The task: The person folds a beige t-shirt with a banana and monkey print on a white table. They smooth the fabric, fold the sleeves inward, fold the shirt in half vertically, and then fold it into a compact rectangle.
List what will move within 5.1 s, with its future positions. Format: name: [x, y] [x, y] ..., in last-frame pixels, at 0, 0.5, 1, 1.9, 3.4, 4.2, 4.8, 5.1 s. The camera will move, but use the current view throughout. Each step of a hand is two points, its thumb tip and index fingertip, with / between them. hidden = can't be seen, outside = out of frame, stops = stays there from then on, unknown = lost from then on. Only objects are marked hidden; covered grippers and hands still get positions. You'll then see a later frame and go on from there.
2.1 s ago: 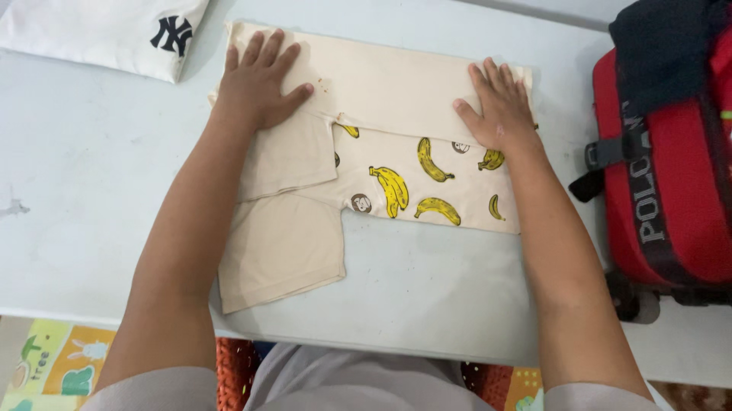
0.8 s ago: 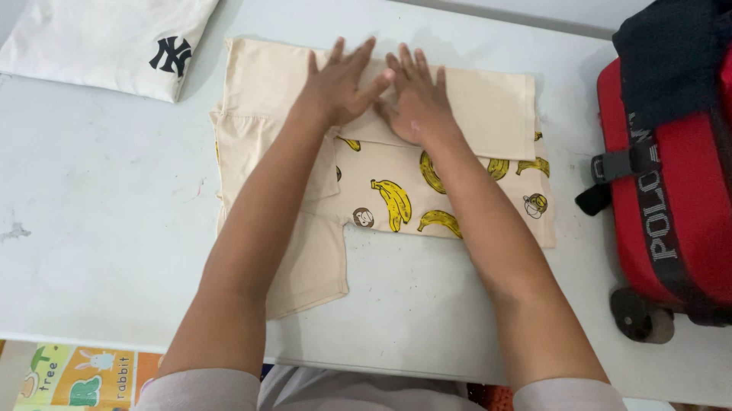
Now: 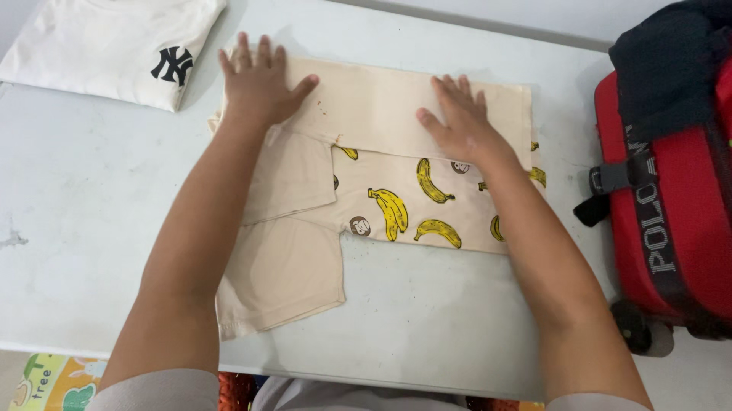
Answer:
beige banana-print t-shirt: [368, 163] [368, 163] [368, 163] [377, 168] [366, 121] [368, 126] [371, 121] [370, 120]
left hand: [318, 79]/[288, 44] [332, 91]/[317, 57] [222, 120]/[222, 78] [234, 325]/[240, 312] [248, 25]/[239, 32] [247, 63]/[211, 43] [232, 102]/[213, 84] [230, 112]/[205, 85]
right hand: [419, 113]/[439, 76] [412, 112]/[430, 71] [470, 131]/[484, 95] [347, 287]/[338, 283] [330, 37]/[343, 20] [330, 91]/[349, 57] [339, 108]/[337, 92] [337, 117]/[337, 105]

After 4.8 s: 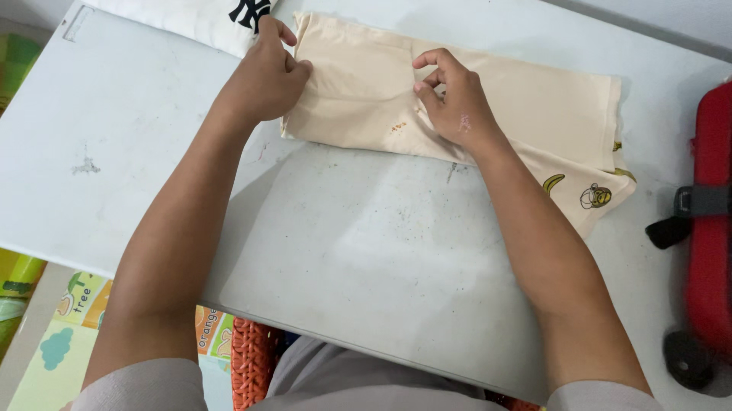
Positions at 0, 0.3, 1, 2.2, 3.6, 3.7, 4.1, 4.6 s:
beige banana-print t-shirt: [446, 105] [445, 104] [450, 110] [435, 118] [430, 112] [427, 112] [421, 107] [429, 108]
left hand: [306, 67]/[289, 45] [301, 77]/[282, 45] [396, 123]/[370, 77] [375, 132]/[357, 72] [451, 172]/[448, 132] [471, 166]/[471, 136] [543, 149]/[549, 135] [566, 163]/[584, 141]
right hand: [417, 87]/[418, 69] [414, 97]/[415, 84] [564, 195]/[565, 166] [602, 161]/[624, 140] [578, 180]/[591, 151] [607, 171]/[616, 153] [601, 169]/[611, 163] [623, 163]/[625, 165]

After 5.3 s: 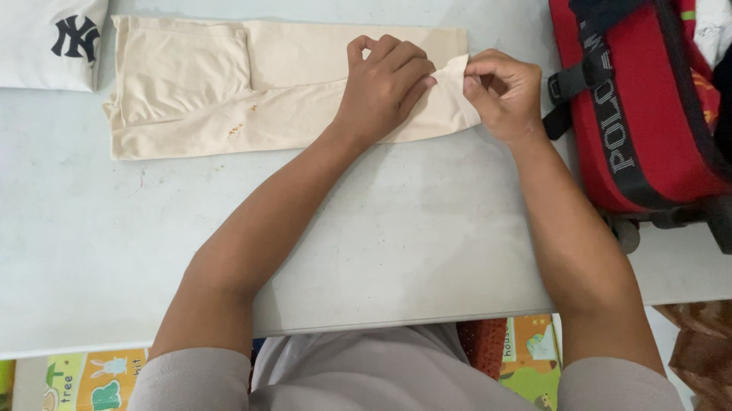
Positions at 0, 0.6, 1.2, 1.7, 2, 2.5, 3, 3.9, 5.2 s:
left hand: [433, 81]/[429, 75] [445, 68]/[437, 68] [418, 64]/[403, 61] [405, 66]/[388, 66] [386, 85]/[367, 81] [383, 77]/[360, 77] [381, 70]/[372, 69] [235, 124]/[209, 77] [316, 83]/[282, 36]
right hand: [463, 78]/[461, 77] [468, 82]/[466, 74] [482, 59]/[481, 61] [478, 63]/[481, 56] [477, 68]/[487, 45] [465, 92]/[471, 59] [380, 127]/[389, 75] [399, 128]/[411, 78] [338, 77]/[352, 24]

